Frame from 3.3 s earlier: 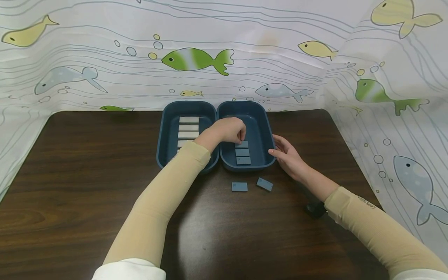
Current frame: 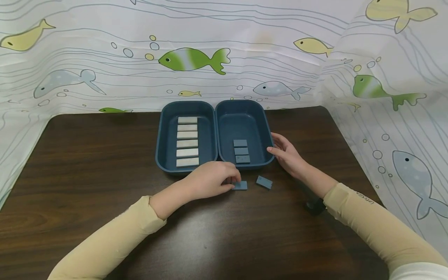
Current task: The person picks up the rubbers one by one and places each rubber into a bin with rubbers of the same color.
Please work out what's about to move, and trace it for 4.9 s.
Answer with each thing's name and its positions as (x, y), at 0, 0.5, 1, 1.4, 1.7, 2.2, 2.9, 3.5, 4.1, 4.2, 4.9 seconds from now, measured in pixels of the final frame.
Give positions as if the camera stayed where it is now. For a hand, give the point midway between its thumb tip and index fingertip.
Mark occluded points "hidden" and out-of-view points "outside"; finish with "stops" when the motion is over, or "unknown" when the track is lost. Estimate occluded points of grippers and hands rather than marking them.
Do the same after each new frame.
left hand: (233, 186) (236, 190) (236, 189) (237, 189) (237, 190) (237, 192) (237, 194) (238, 195) (238, 194) (237, 194) (242, 186)

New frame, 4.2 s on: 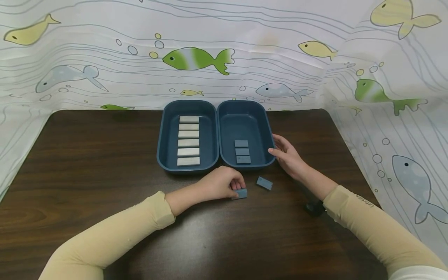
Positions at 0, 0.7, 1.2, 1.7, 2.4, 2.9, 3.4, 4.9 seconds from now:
blue rectangular rubber: (240, 194) (245, 187) (250, 167) (251, 148) (250, 136) (247, 133) (245, 133) (242, 136)
left hand: (238, 195) (243, 186) (248, 166) (248, 145) (246, 133) (243, 132) (243, 131) (238, 131)

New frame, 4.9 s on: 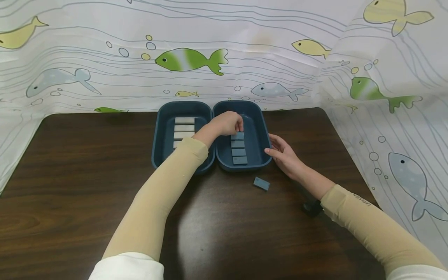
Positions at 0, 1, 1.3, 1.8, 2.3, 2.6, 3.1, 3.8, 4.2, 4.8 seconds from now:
left hand: (234, 132) (233, 132) (233, 132) (236, 132) (237, 130) (241, 132) (250, 146) (259, 161) (262, 171) (267, 188)

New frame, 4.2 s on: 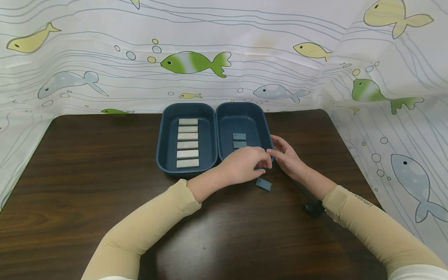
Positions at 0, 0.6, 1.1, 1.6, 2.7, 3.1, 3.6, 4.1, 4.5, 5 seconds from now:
blue rectangular rubber: (263, 184) (263, 184) (263, 184) (266, 187) (265, 190) (265, 192) (265, 193) stops
left hand: (264, 171) (269, 188) (268, 193) (266, 191) (265, 190) (265, 192) (266, 194) stops

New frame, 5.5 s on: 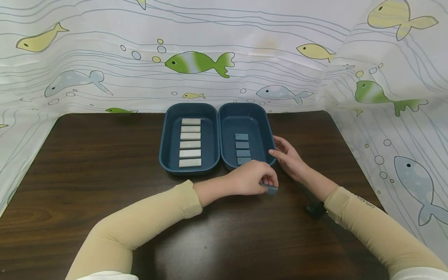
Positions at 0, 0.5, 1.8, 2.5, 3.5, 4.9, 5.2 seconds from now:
blue rectangular rubber: (270, 189) (269, 172) (254, 128) (248, 120) (243, 124) (243, 129) (243, 129)
left hand: (269, 189) (268, 171) (253, 126) (247, 118) (241, 122) (241, 127) (240, 126)

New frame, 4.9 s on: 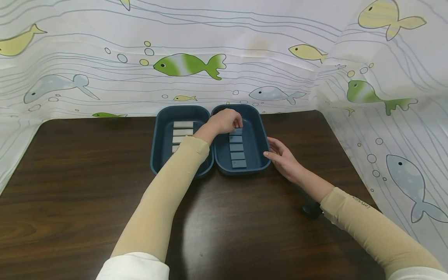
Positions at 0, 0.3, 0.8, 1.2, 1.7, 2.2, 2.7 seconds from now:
left hand: (234, 129) (233, 128) (232, 127) (233, 129) (234, 128) (234, 125) (225, 120)

